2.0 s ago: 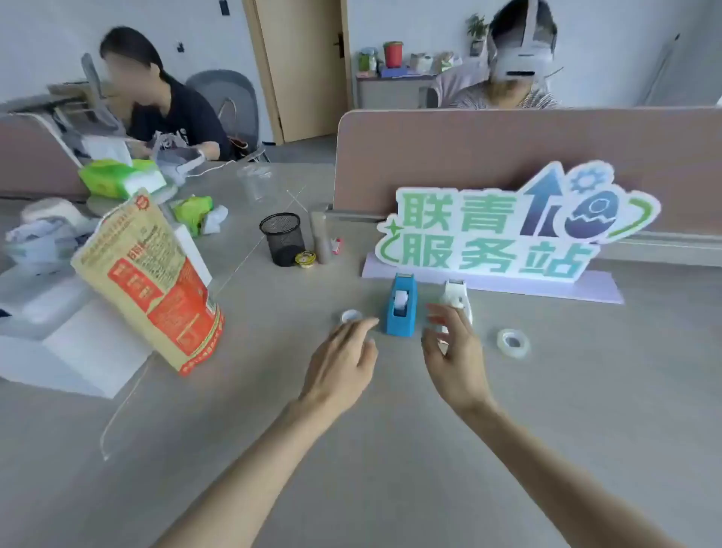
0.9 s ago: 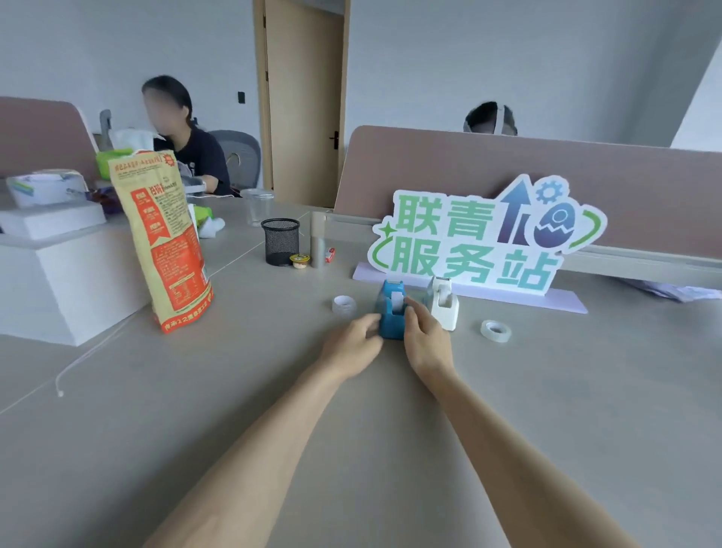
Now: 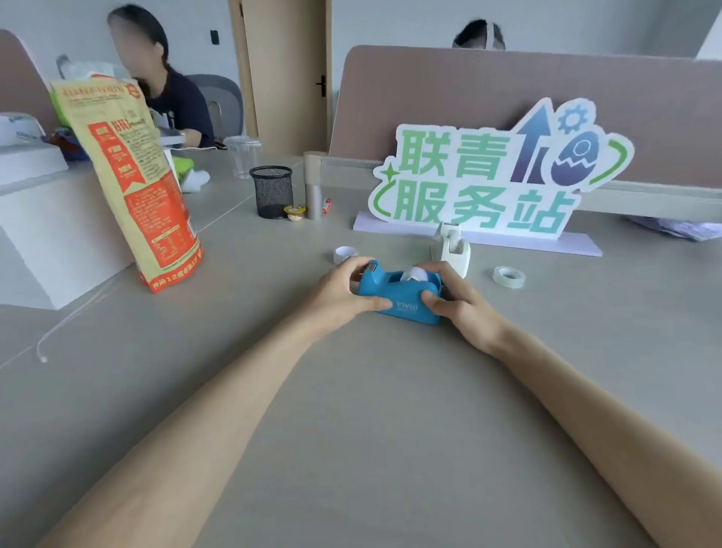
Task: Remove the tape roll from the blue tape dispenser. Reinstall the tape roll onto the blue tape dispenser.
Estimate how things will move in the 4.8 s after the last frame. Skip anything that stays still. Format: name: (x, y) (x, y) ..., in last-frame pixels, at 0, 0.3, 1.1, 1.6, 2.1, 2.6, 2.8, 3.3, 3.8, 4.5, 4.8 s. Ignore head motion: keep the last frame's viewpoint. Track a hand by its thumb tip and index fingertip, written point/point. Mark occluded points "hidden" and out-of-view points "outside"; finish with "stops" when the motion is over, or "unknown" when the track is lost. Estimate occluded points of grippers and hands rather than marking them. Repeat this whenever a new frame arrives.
blue tape dispenser: (400, 297) (405, 304) (410, 306) (415, 306) (422, 293) stops
thin translucent white tape roll: (414, 276) (415, 280) (414, 281) (424, 277) (436, 329) (434, 322) (435, 325) (441, 334) (448, 327) (425, 325) (426, 326)
small white plastic spindle: hidden hidden hidden (423, 279) (434, 329) (433, 324) (433, 327) (439, 333) (420, 318) (394, 318) (392, 318)
left hand: (390, 302)/(379, 262) (389, 308)/(376, 273) (386, 306)/(377, 274) (387, 305)/(377, 272) (370, 288)/(371, 264) (427, 327)/(428, 318) (428, 328)/(427, 317) (422, 347)/(436, 318) (420, 320)/(419, 317) (384, 318)/(394, 302) (340, 283)/(353, 276)
right hand: (422, 294)/(410, 278) (417, 279)/(410, 282) (432, 274)/(408, 276) (448, 271)/(412, 263) (443, 317)/(429, 314) (437, 318)/(433, 312) (437, 325)/(435, 316) (433, 328)/(441, 327) (450, 320)/(437, 316) (429, 310)/(425, 306) (416, 314)/(405, 298)

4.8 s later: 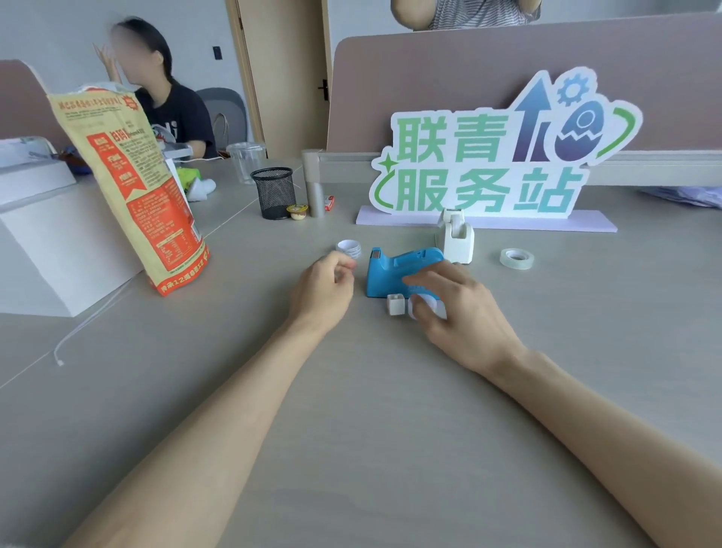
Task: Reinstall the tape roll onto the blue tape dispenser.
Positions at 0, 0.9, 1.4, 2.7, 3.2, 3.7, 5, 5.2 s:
clear striped tape roll: (349, 249) (333, 250) (401, 261) (420, 281) (432, 275) (428, 282) stops
small white plastic spindle: (395, 304) (405, 292) (439, 267) (421, 282) (434, 275) stops
left hand: (342, 274)/(355, 266) (337, 253)/(335, 258) (391, 260)/(397, 272) (409, 278)/(425, 270) (412, 272)/(416, 261) (428, 302)/(423, 254) (407, 284)/(407, 278) (405, 286)/(405, 288)
right hand: (418, 298)/(407, 283) (415, 300)/(415, 292) (438, 267)/(442, 269) (427, 284)/(426, 271) (437, 274)/(427, 284) (433, 280)/(429, 289) (437, 274)/(419, 276) (437, 278)/(424, 273)

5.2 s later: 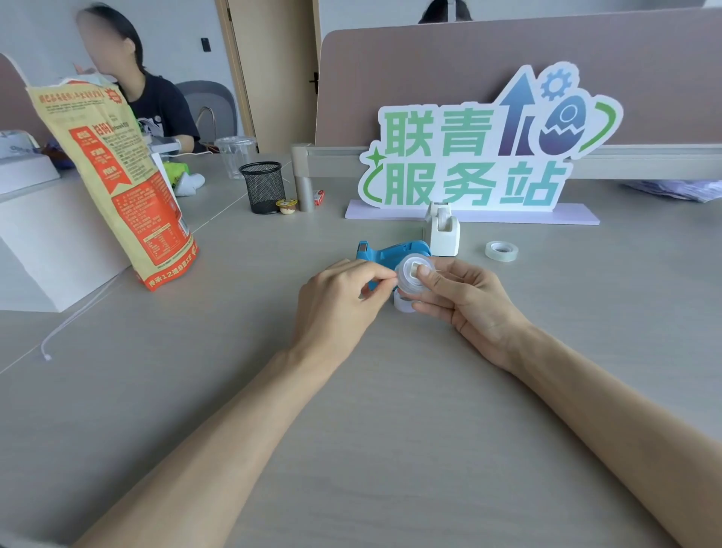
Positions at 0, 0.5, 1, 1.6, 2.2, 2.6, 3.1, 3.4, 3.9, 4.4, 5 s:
clear striped tape roll: (415, 275) (413, 278) (411, 273) (412, 269) (407, 273) (413, 244) (412, 239) (411, 240) (408, 242) (407, 245) (404, 247)
small white plastic spindle: (416, 270) (413, 272) (412, 266) (412, 261) (411, 253) (411, 248) (410, 243) (409, 244) (406, 246) (406, 249) hidden
left hand: (389, 278)/(390, 280) (393, 289)/(388, 290) (396, 271)/(395, 274) (382, 268)/(396, 271) (380, 275)/(389, 276) (383, 244)/(385, 242) stops
right hand: (420, 269)/(408, 265) (419, 269)/(413, 260) (412, 292)/(408, 263) (415, 284)/(410, 261) (408, 287)/(410, 265) (416, 246)/(419, 245) (421, 237)/(421, 225) (421, 240)/(417, 233) (421, 244)/(412, 237) (423, 246)/(415, 240) (421, 250)/(406, 244)

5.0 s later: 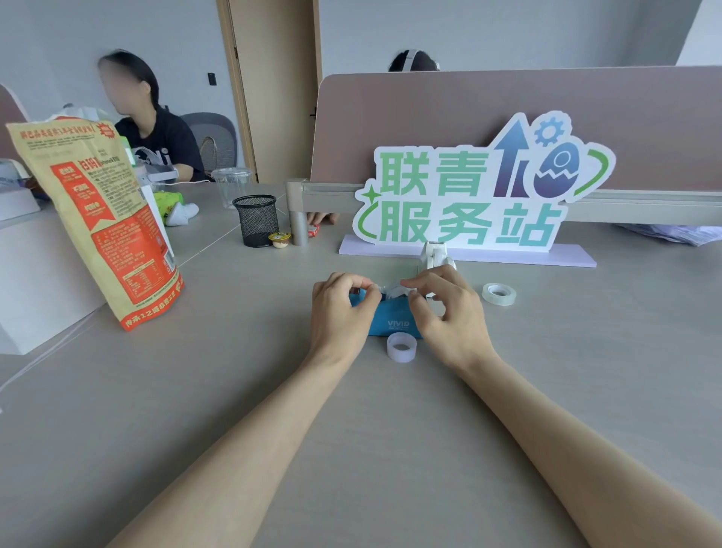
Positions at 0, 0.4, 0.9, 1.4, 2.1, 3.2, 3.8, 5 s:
blue tape dispenser: (391, 316) (389, 316) (376, 316) (377, 316) (375, 315) (377, 315) (381, 313) (372, 269)
clear striped tape roll: (398, 292) (400, 293) (399, 290) (400, 292) (400, 290) (399, 290) (396, 291) (373, 256)
left hand: (372, 285)/(376, 288) (365, 284)/(370, 288) (337, 271)/(342, 274) (328, 282)/(331, 287) (329, 304)/(314, 303) (323, 303)/(347, 304) (351, 306)/(327, 303) (365, 279)/(360, 271)
right hand: (417, 296)/(400, 288) (406, 304)/(395, 284) (400, 302)/(396, 277) (408, 305)/(399, 282) (405, 305)/(399, 278) (405, 307)/(399, 276) (420, 315)/(408, 279) (380, 274)/(391, 267)

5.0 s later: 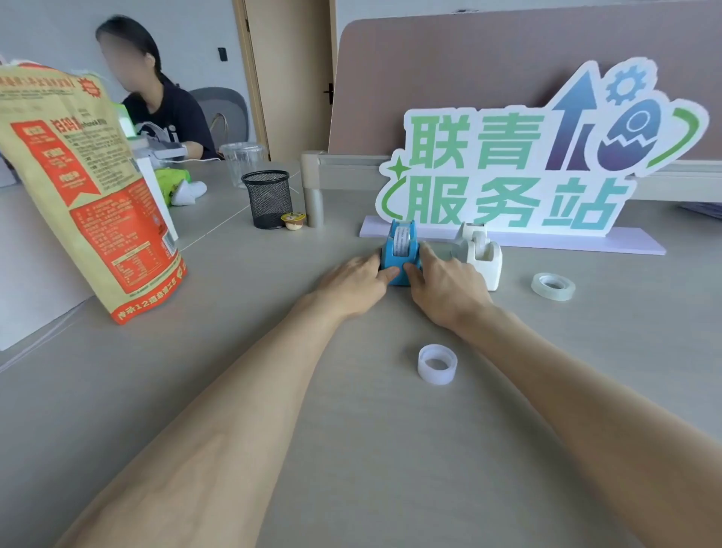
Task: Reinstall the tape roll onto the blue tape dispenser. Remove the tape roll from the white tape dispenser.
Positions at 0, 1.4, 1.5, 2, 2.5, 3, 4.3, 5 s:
white tape dispenser: (479, 258) (479, 258) (479, 258) (479, 258) (479, 258) (490, 258) (515, 351) (524, 361)
thin translucent white tape roll: (437, 364) (364, 271) (364, 264) (371, 258) stops
translucent white tape roll: (479, 243) (479, 243) (479, 243) (479, 243) (479, 243) (481, 242) (508, 316) (536, 320)
small white plastic spindle: hidden hidden hidden hidden hidden hidden (509, 322) (537, 324)
left hand: (392, 266)/(385, 256) (369, 275)/(351, 287) (370, 266)/(355, 270) (368, 278)/(344, 272) (433, 305)/(442, 284) (468, 293)/(475, 278) (480, 346)/(461, 284) (492, 355)/(469, 295)
right hand: (410, 261)/(422, 252) (438, 315)/(442, 318) (437, 314)/(442, 318) (441, 321)/(441, 318) (501, 280)/(508, 262) (485, 256)/(493, 248) (540, 378)/(529, 347) (567, 307)/(537, 305)

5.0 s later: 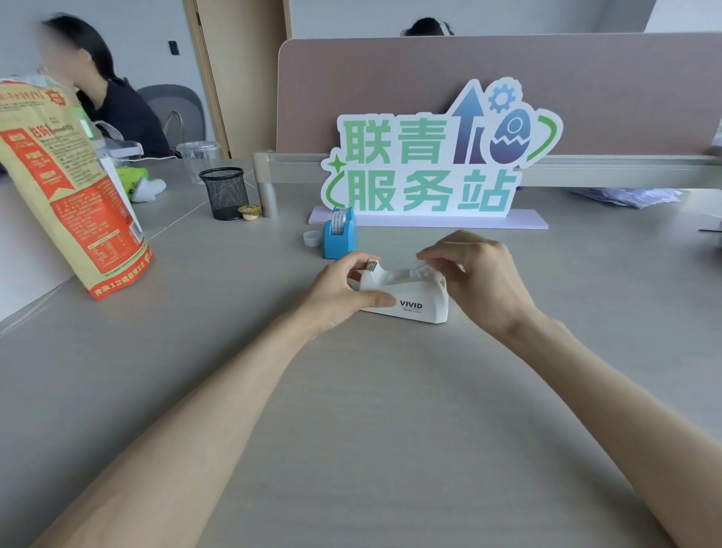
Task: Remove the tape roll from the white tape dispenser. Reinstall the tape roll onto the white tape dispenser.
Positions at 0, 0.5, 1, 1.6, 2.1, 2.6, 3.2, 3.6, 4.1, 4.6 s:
white tape dispenser: (405, 295) (397, 275) (409, 278) stops
translucent white tape roll: (422, 271) (413, 296) (406, 305) (407, 307) (427, 291) (462, 308) stops
small white plastic spindle: (421, 273) (410, 297) (403, 307) (405, 307) (405, 307) (405, 307) (405, 307) (408, 307) (419, 309) (414, 309)
pale greenish tape roll: (456, 254) (456, 254) (456, 254) (456, 254) (456, 254) (456, 254) (462, 270) (463, 254) (441, 272) (448, 273)
left hand: (396, 299)/(383, 259) (395, 289)/(376, 252) (383, 284)/(374, 295) (400, 305)/(391, 305) (391, 286)/(389, 294) (384, 288)/(383, 293) (392, 292)/(391, 298) (404, 303)/(408, 298) (415, 313)/(409, 299) (418, 314)/(417, 306)
right hand: (441, 260)/(421, 260) (423, 289)/(411, 286) (412, 303)/(413, 299) (419, 307)/(412, 300) (438, 283)/(430, 283) (475, 282)/(454, 272) (456, 269)/(459, 263) (467, 265)/(468, 255) (439, 271)/(444, 251) (450, 269)/(451, 254)

